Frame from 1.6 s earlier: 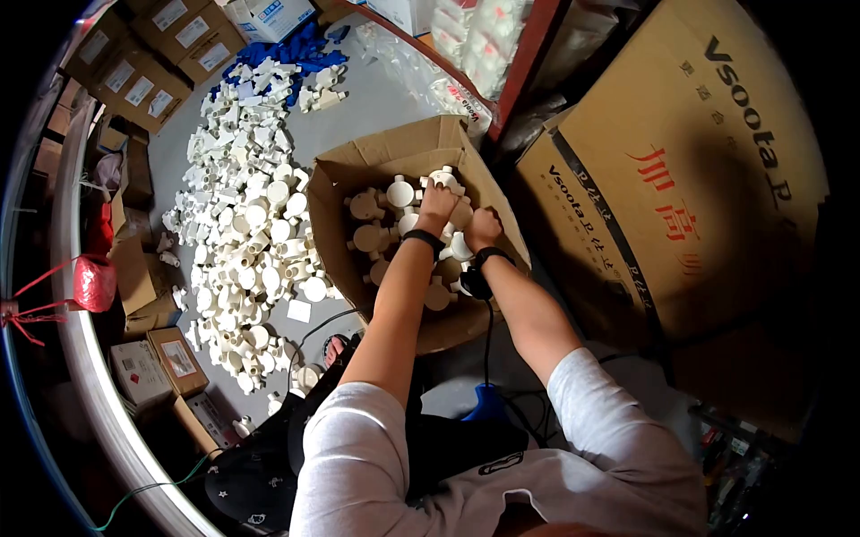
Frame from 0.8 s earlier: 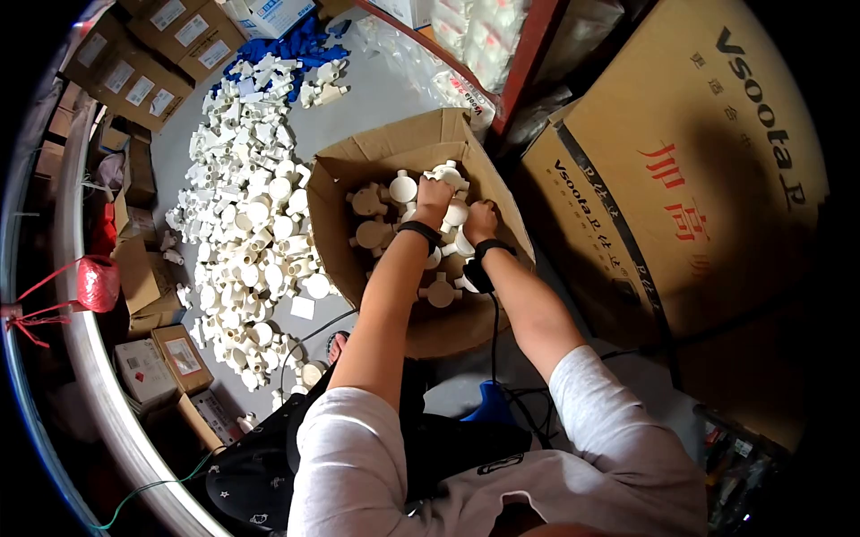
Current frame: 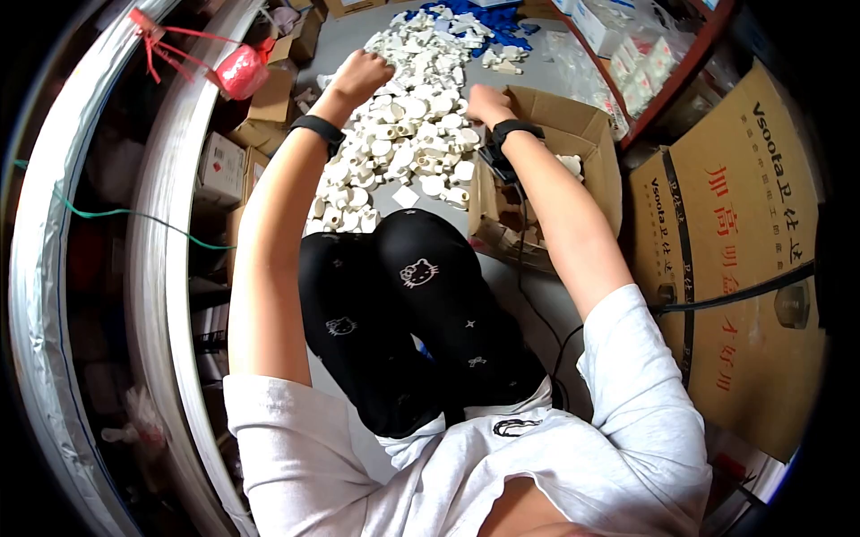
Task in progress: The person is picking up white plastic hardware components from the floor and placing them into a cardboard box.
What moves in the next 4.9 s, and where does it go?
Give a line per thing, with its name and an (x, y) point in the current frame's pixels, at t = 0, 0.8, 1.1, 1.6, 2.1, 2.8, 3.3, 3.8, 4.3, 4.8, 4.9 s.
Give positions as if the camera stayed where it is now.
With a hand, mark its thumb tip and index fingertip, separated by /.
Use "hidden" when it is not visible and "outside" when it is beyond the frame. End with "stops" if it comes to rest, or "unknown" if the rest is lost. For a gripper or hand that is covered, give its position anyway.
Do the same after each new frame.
white round plastic junction box: hidden (424, 180) (424, 180) (418, 194) (387, 178) (493, 124) (537, 176) (515, 184) (516, 197) hidden hidden
left hand: (386, 69)/(388, 68) (401, 185)/(406, 175) (411, 183)/(419, 169) (406, 190)/(410, 187) (372, 179)/(369, 175) (476, 126)/(479, 114) (517, 172)/(526, 158) (508, 177)/(508, 174) (509, 195)/(508, 191) (520, 176)/(524, 175) (519, 167)/(521, 163)
right hand: (480, 107)/(481, 102) (426, 202)/(435, 197) (431, 195)/(439, 187) (431, 202)/(435, 195) (406, 180)/(406, 177) (512, 135)/(512, 124) (554, 176)/(553, 169) (522, 185)/(521, 183) (520, 198)/(519, 195) (514, 185)/(512, 181) (516, 179)/(514, 176)

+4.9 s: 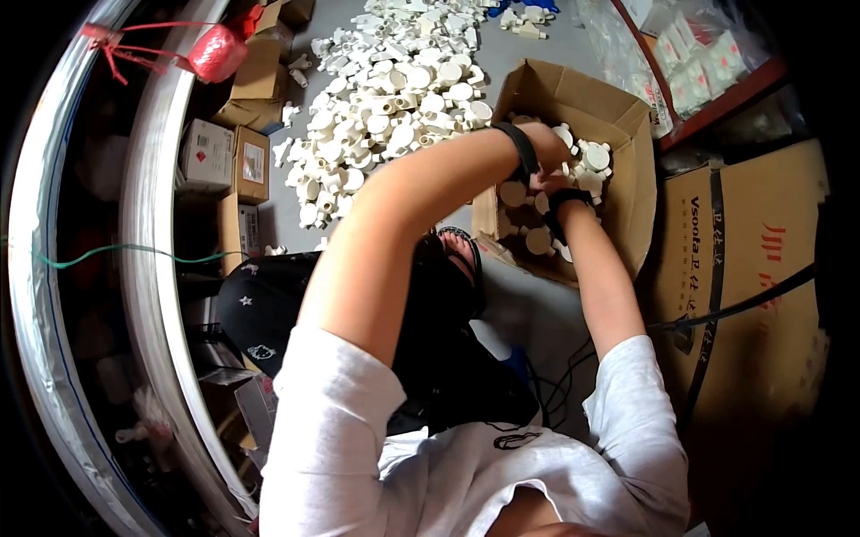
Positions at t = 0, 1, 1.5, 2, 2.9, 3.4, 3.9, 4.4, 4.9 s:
white round plastic junction box: hidden (348, 211) (361, 205) (380, 198) (344, 175) (441, 99) (588, 163) (569, 187) (557, 208)
left hand: (539, 170)/(542, 163) (330, 199)/(327, 193) (355, 212)/(358, 211) (365, 201)/(367, 186) (331, 182)/(329, 171) (409, 91)/(412, 77) (565, 150)/(562, 143) (558, 174)/(556, 168) (548, 195)/(545, 192)
right hand: (536, 174)/(533, 169) (361, 198)/(369, 187) (365, 220)/(375, 212) (396, 208)/(400, 205) (371, 182)/(371, 171) (470, 111)/(478, 100) (612, 157)/(609, 152) (583, 185)/(583, 185) (574, 206)/(573, 207)

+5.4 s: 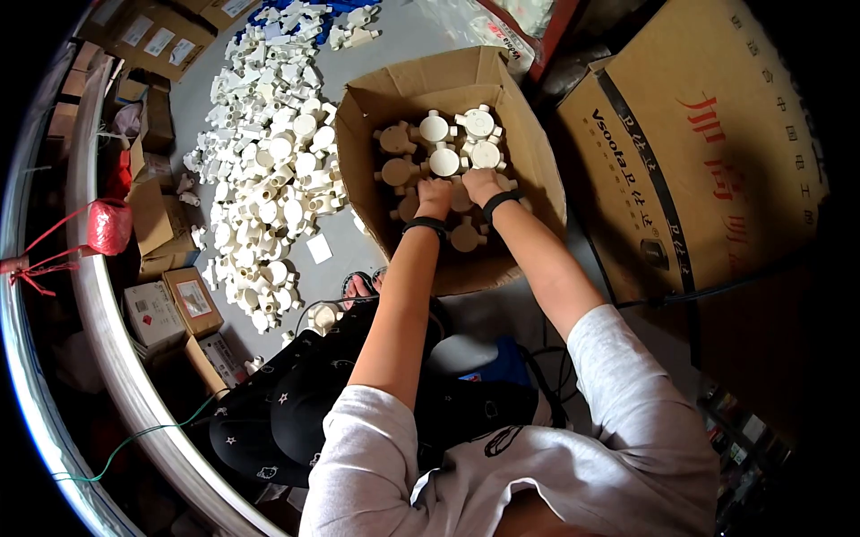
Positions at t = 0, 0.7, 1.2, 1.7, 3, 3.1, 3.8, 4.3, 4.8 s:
white round plastic junction box: hidden hidden (263, 331) (270, 307) (259, 306) (242, 300) (377, 154) (452, 172) (499, 181)
left hand: (444, 188)/(441, 186) (371, 162)/(368, 150) (200, 289)/(198, 284) (266, 309)/(261, 304) (248, 322)/(244, 319) (233, 316)/(228, 310) (333, 167)/(326, 147) (436, 192)/(425, 172) (478, 175)/(475, 166)
right hand: (473, 181)/(473, 183) (420, 135)/(421, 133) (225, 255)/(225, 253) (287, 275)/(289, 274) (276, 299)/(270, 290) (261, 292)/(255, 280) (401, 146)/(398, 130) (481, 164)/(473, 155) (509, 159)/(507, 158)

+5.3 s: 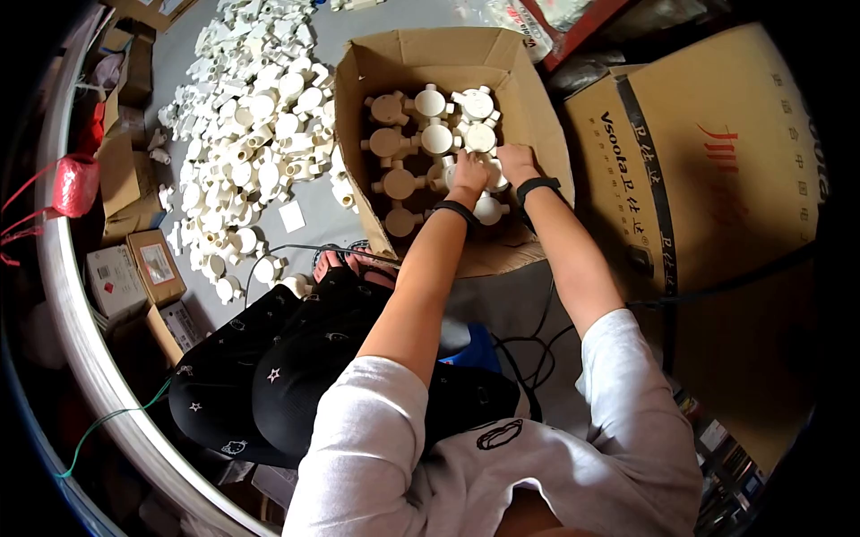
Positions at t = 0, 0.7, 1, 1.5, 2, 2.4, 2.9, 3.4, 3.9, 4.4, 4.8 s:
white round plastic junction box: hidden hidden (265, 270) (265, 270) (263, 270) (269, 269) (208, 240) (316, 119) (430, 170) (435, 161) (418, 197)
left hand: (475, 172)/(474, 172) (454, 156)/(451, 134) (240, 172)/(238, 154) (238, 298)/(229, 292) (266, 286)/(256, 288) (267, 284)/(259, 285) (199, 265)/(194, 263) (267, 149)/(257, 132) (407, 179)/(406, 156) (419, 154)/(419, 148) (412, 210)/(406, 197)
right hand: (502, 155)/(501, 157) (470, 97)/(470, 94) (295, 112)/(293, 110) (244, 243)/(244, 243) (259, 258)/(248, 259) (261, 253)/(257, 252) (225, 234)/(217, 228) (337, 122)/(333, 102) (460, 170)/(449, 153) (455, 157)/(442, 142) (427, 217)/(421, 202)

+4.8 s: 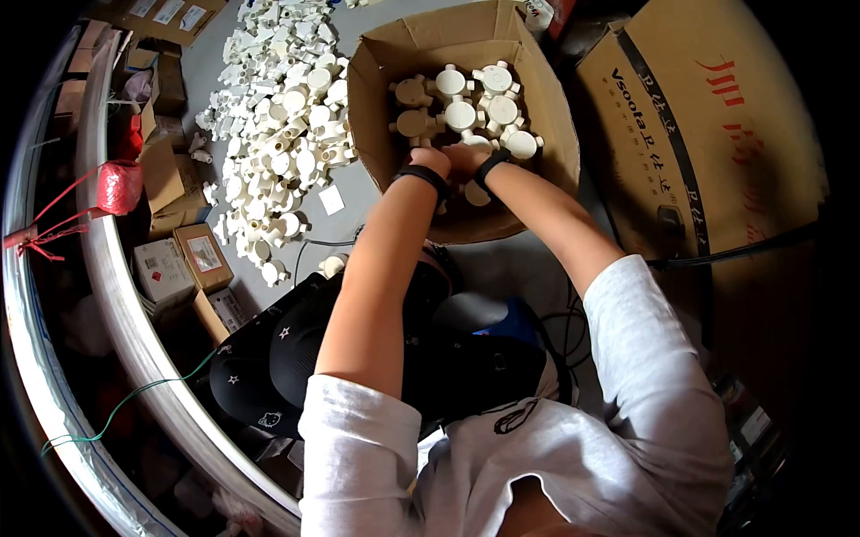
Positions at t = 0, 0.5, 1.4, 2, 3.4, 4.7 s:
white round plastic junction box: (447, 169) (458, 187) hidden hidden hidden hidden
white round plastic junction box: hidden hidden hidden (257, 242) (215, 153) (475, 133)
left hand: (439, 179)/(434, 168) (453, 190)/(447, 183) (269, 140)/(266, 144) (252, 257)/(244, 254) (199, 167)/(192, 169) (452, 142)/(450, 126)
right hand: (456, 187)/(450, 173) (446, 179)/(439, 170) (314, 97)/(312, 97) (263, 221)/(262, 222) (244, 152)/(247, 140) (501, 134)/(493, 122)

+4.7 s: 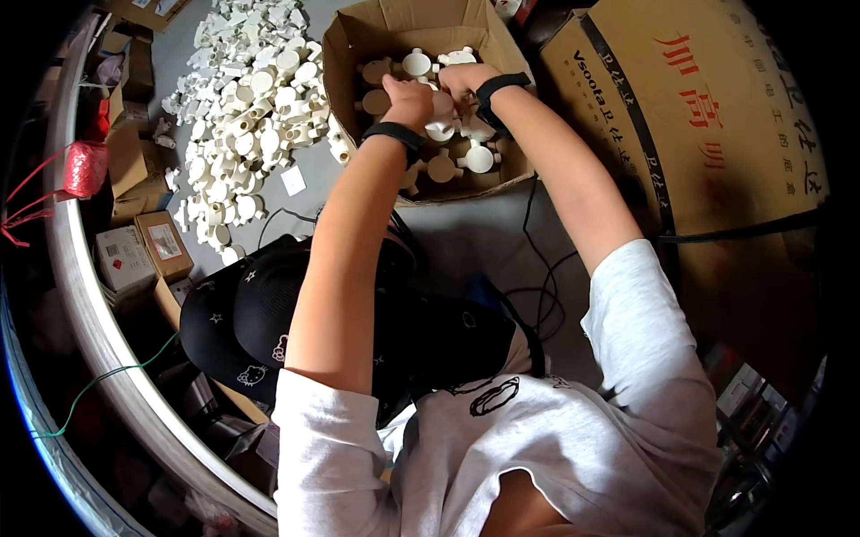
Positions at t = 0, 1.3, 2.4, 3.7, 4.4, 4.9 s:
white round plastic junction box: (441, 106) (456, 140) hidden hidden hidden hidden
white round plastic junction box: hidden hidden (254, 154) (216, 100) (439, 74) (483, 132)
left hand: (419, 114)/(418, 99) (438, 141)/(433, 141) (241, 188)/(237, 185) (208, 122)/(197, 120) (423, 84)/(413, 72) (469, 141)/(466, 118)
right hand: (466, 108)/(458, 98) (438, 122)/(437, 129) (273, 148)/(274, 148) (235, 122)/(256, 103) (472, 74)/(458, 61) (497, 112)/(496, 111)

